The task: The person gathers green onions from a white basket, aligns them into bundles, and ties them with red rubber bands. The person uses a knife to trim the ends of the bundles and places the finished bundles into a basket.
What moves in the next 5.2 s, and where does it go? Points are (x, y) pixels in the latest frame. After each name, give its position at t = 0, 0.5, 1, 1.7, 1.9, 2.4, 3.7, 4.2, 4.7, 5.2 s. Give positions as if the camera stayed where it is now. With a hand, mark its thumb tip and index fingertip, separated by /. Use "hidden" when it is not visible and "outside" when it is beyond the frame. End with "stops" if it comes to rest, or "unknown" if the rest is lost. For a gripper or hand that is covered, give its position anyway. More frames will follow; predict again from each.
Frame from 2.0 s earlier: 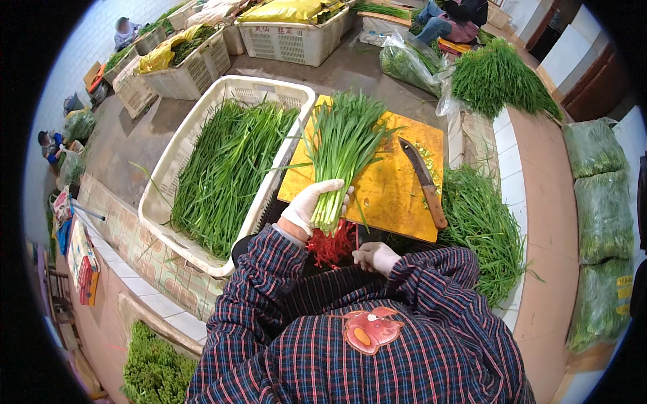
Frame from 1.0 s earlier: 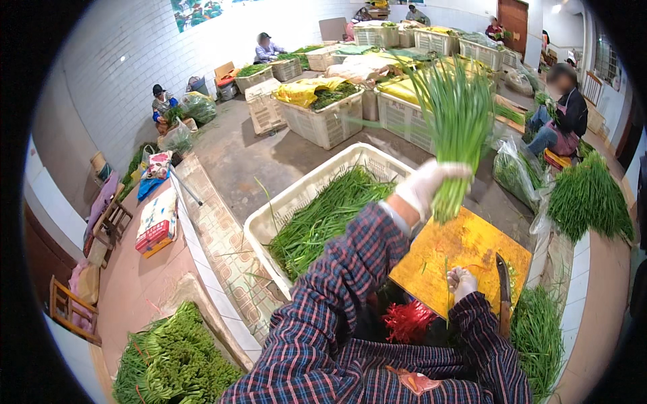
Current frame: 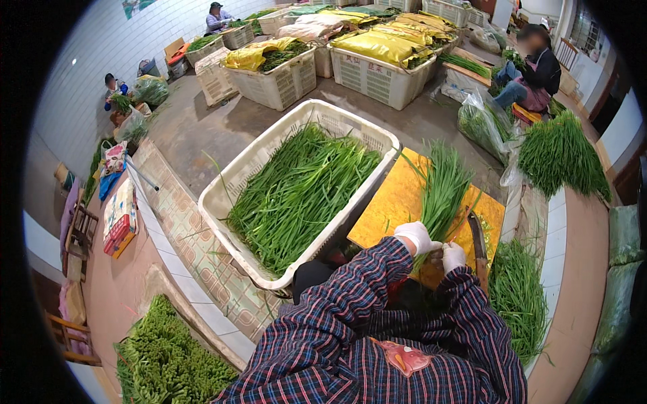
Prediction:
bunch of trimmed green onions: (441, 202) (417, 185) stops
bunch of long green onions: hidden (339, 177) (339, 177) (339, 177) (339, 177) (348, 168) (337, 163) (303, 161) (286, 190) (288, 180)
left hand: (442, 246)/(415, 232) (379, 200)/(373, 198) (324, 178)/(321, 176) (313, 164)/(309, 163) (314, 149)/(311, 149) (364, 158)/(346, 146) (347, 148)/(346, 136) (317, 163)/(306, 138) (309, 196)/(278, 168) (265, 234)/(297, 222)
right hand: (442, 244)/(438, 247) (455, 262)/(453, 272) (468, 246)/(464, 254) (468, 243)/(462, 247) (467, 243)/(461, 247) (465, 244)/(460, 246) (478, 227)/(475, 231) (316, 188)/(323, 137) (298, 173)/(288, 174) (291, 186)/(291, 174)

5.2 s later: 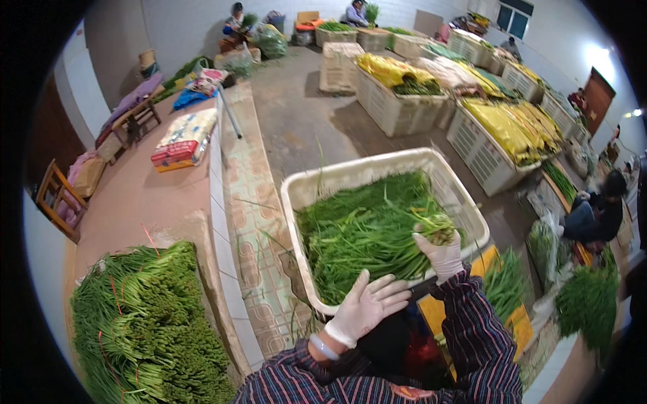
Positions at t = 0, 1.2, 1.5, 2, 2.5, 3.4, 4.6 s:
bunch of long green onions: (417, 234) (586, 377) hidden hidden hidden outside outside
left hand: (369, 271)/(396, 273) (606, 330)/(606, 329) unknown
right hand: (414, 240)/(421, 229) outside outside outside unknown

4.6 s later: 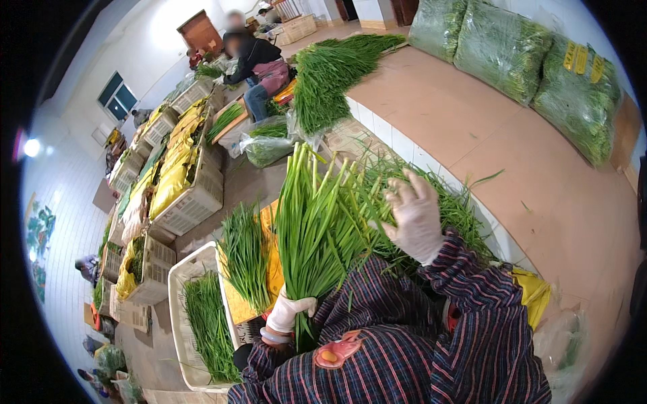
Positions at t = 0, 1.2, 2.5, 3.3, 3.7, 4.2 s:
bunch of long green onions: (311, 240) (322, 250) (325, 254) (339, 257) (348, 242) (349, 247)
left hand: (313, 302)/(313, 292) (312, 313)/(312, 299) (315, 316)/(315, 306) (333, 314)/(328, 286) (334, 305)/(325, 266) (330, 304)/(323, 274)
right hand: (375, 221)/(392, 191) (362, 218)/(369, 197) (376, 246)/(388, 223) (354, 218)/(366, 197) (430, 152)/(434, 152) (387, 209)/(391, 189)

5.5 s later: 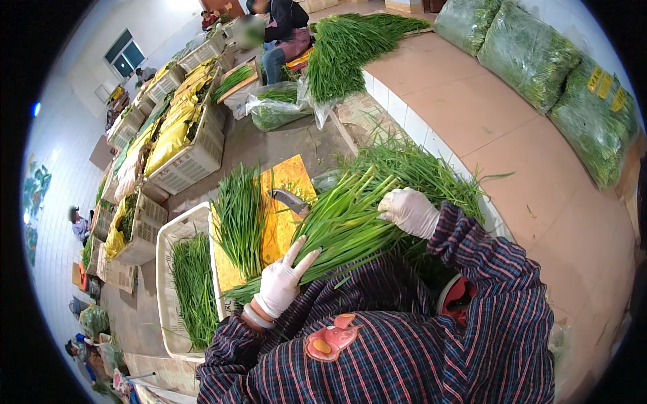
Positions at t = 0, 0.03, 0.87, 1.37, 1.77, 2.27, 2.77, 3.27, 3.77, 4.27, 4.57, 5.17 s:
bunch of long green onions: (334, 232) (336, 232) (335, 244) (336, 264) (334, 270) (341, 277) (338, 274) (320, 237) (316, 240) (332, 239) (337, 243) (351, 231)
left hand: (296, 275)/(320, 250) (297, 274)/(321, 251) (296, 277)/(323, 260) (301, 291)/(329, 276) (300, 297)/(329, 287) (299, 303)/(331, 298) (288, 298)/(322, 296) (290, 296)/(294, 263) (301, 297)/(303, 287) (310, 302)/(315, 287) (312, 306)/(315, 292) (323, 308)/(329, 272)
right hand: (383, 216)/(384, 209) (385, 213)/(386, 208) (389, 222)/(392, 220) (388, 235)/(391, 229) (471, 189)/(470, 193) (368, 239)/(370, 237) (417, 199)/(420, 200) (413, 179)/(410, 189) (421, 172)/(426, 177) (393, 178)/(397, 162) (383, 147)/(389, 147) (421, 219)/(391, 196)

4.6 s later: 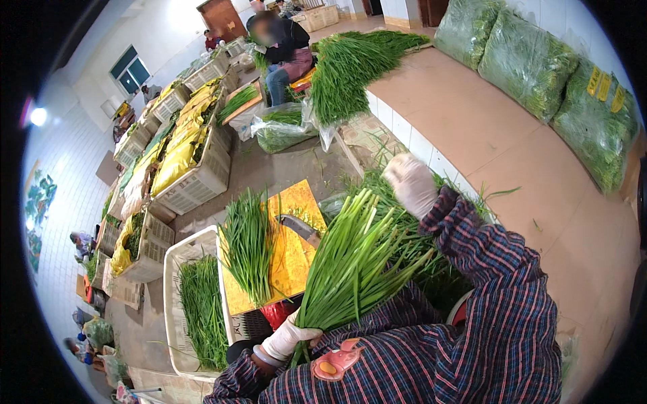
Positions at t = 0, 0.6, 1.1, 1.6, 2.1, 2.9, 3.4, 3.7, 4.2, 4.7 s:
bunch of long green onions: (346, 271) (359, 259) (376, 274) (361, 280) (385, 268) (390, 268) (387, 267) (390, 286) (300, 239) (264, 147)
left hand: (322, 332)/(325, 319) (333, 334)/(338, 299) (351, 336)/(356, 300) (354, 231)/(377, 207) (387, 236)/(410, 241) (405, 249)/(415, 241) (403, 250)/(412, 244) (424, 253)/(410, 213) (265, 265)/(232, 236) (287, 271)/(283, 264)
right hand: (389, 174)/(394, 174) (428, 246)/(398, 222) (404, 227)/(386, 207) (392, 212)/(387, 200) (417, 191)/(401, 185) (426, 220)/(428, 215) (453, 210)/(458, 201) (426, 218)/(411, 215) (275, 118)/(281, 121) (211, 99)/(219, 89)

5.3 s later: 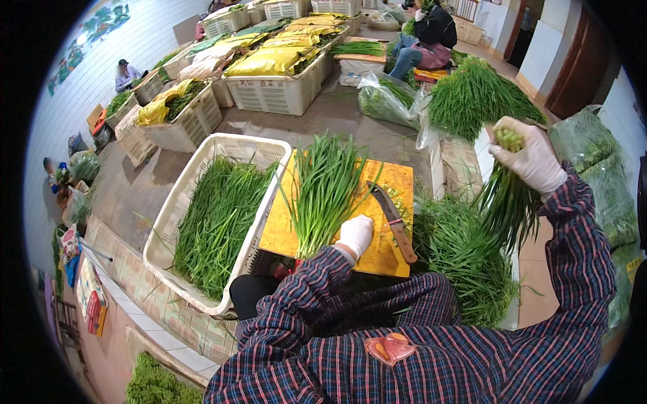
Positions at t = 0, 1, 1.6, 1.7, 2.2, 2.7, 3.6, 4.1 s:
bunch of long green onions: (511, 187) (337, 197) (336, 195) (335, 193) (342, 199) (332, 197) (327, 182) (335, 193)
left hand: (367, 227)/(367, 227) (304, 236)/(298, 232) (328, 219)/(326, 190) (339, 223)/(345, 198) (348, 225)/(355, 218) (312, 211)/(305, 197) (345, 230)/(348, 208) (352, 241)/(361, 218)
right hand: (493, 150)/(494, 141) (339, 263)/(338, 262) (335, 256)/(335, 254) (338, 259)/(338, 257) (357, 242)/(359, 232) (349, 226)/(363, 213) (345, 228)/(348, 221) (339, 184)/(346, 184)

